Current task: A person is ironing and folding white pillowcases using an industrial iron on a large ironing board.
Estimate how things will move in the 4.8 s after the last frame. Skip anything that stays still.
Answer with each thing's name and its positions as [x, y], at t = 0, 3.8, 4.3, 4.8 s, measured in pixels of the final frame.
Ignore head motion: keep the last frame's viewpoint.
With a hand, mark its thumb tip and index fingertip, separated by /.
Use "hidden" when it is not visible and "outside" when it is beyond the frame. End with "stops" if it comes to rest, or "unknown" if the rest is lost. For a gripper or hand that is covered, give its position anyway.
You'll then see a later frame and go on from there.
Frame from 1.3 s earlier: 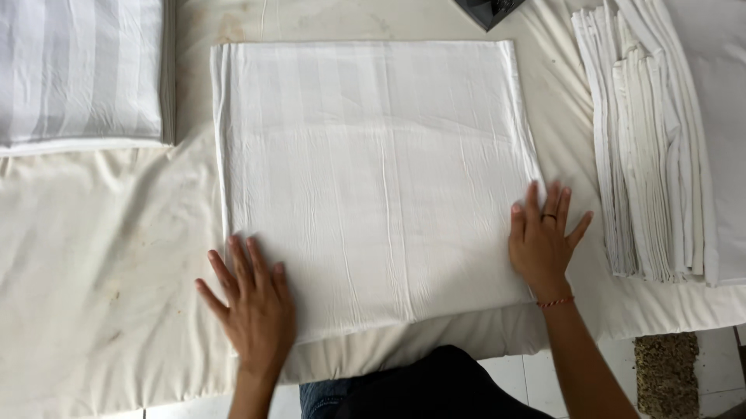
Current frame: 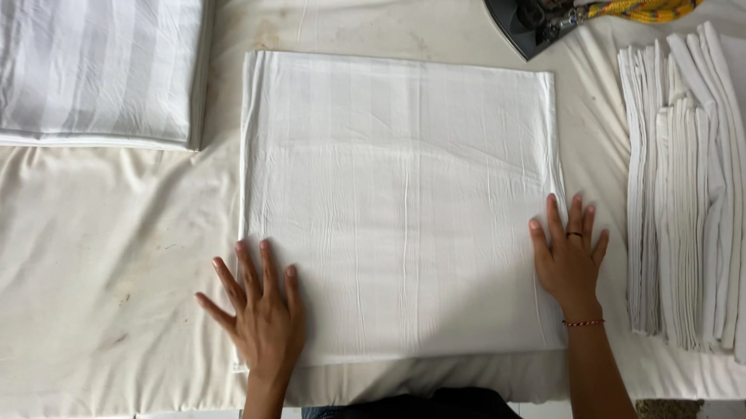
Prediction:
black iron with wooden handle: [530, 21] [369, 82] [525, 107] [530, 115]
right hand: [532, 232]/[549, 204] [357, 54]/[357, 39] [538, 79]/[553, 65] [552, 97]/[556, 102]

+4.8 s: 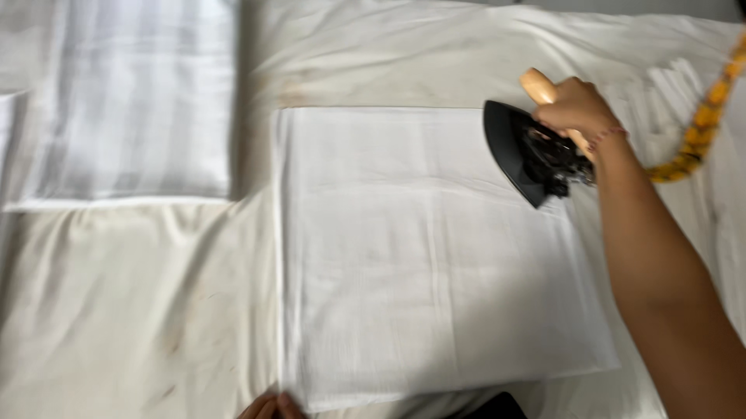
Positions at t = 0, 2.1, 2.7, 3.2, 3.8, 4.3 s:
black iron with wooden handle: [534, 145] [549, 206] [370, 254] [305, 256] [493, 265] [572, 270]
left hand: [279, 396]/[284, 411] [275, 399]/[274, 416] [278, 405]/[280, 418] [289, 408]/[266, 406] [270, 396]/[260, 415] [284, 411]/[274, 418]
right hand: [554, 130]/[558, 134] [564, 185]/[570, 188] [373, 231]/[372, 228] [290, 234]/[284, 226] [497, 240]/[458, 227] [591, 253]/[601, 262]

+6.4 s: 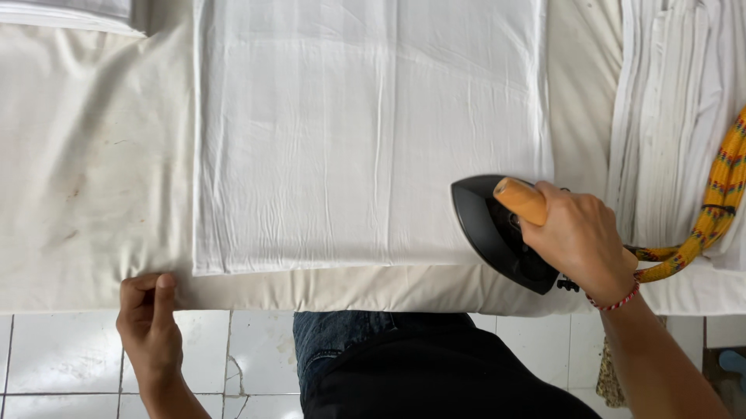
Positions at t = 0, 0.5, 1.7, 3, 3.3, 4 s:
white folded pillowcase: [373, 105] [373, 105] [373, 105] [373, 105] [373, 105] [383, 123]
black iron with wooden handle: [513, 228] [338, 228] [441, 228] outside outside outside
left hand: [166, 284]/[169, 295] [191, 278]/[196, 289] [171, 259]/[176, 260] unknown
right hand: [529, 219]/[543, 224] [321, 247]/[313, 240] [457, 225]/[459, 229] outside outside [531, 10]/[544, 10]

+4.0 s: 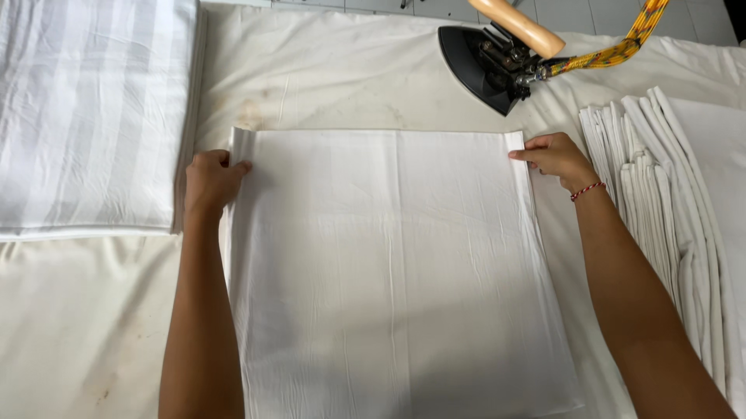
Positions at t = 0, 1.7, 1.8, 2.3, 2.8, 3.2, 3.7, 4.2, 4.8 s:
white folded pillowcase: [394, 268] [387, 330] [387, 330] [389, 329] [388, 300] [390, 272] [388, 251] [384, 259] [384, 259]
right hand: [515, 161]/[525, 157] [579, 344]/[569, 334] [571, 274]/[561, 263] [538, 193]/[554, 176] [521, 170]/[539, 151] [518, 146]/[538, 126] [521, 130]/[542, 114] [498, 178]/[512, 157] [522, 297]/[546, 268]

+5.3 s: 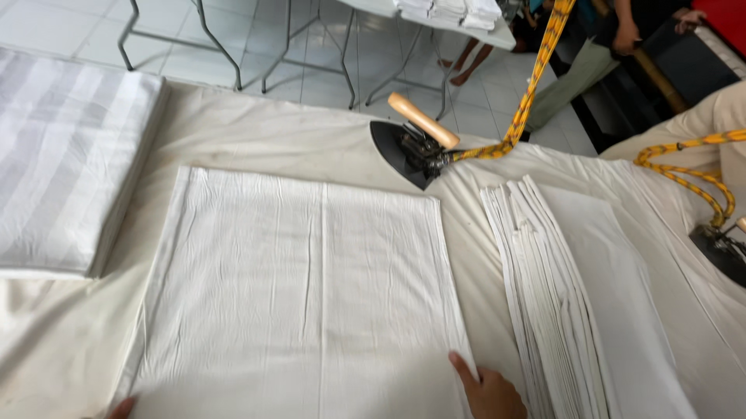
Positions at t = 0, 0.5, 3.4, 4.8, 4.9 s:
black iron with wooden handle: [411, 148] [411, 148] [413, 140] [383, 230] [376, 228]
right hand: [451, 357]/[472, 396] [468, 364]/[487, 378] [440, 138]/[443, 115] [375, 220]/[386, 211] [370, 216]/[379, 203]

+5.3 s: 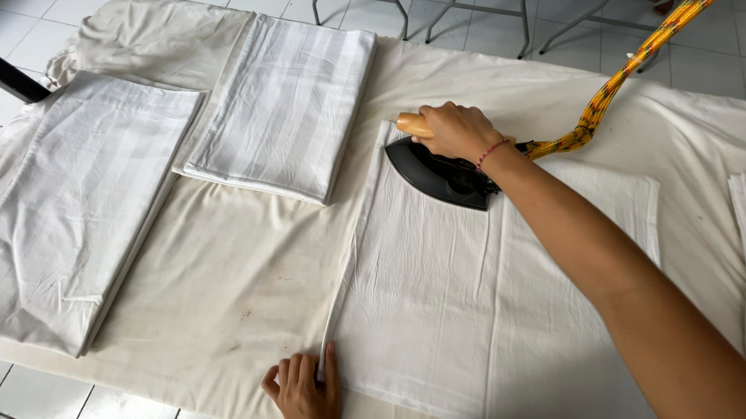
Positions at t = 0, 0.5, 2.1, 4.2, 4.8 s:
black iron with wooden handle: [443, 166] [424, 147] [619, 210] [636, 265] [427, 251]
left hand: [329, 353]/[322, 381] [323, 355]/[321, 385] [320, 371]/[316, 382] [318, 366]/[313, 378] [325, 372]/[323, 377]
right hand: [419, 149]/[433, 135] [414, 119]/[423, 116] [645, 194]/[636, 199] [631, 234]/[658, 255] [424, 231]/[426, 227]

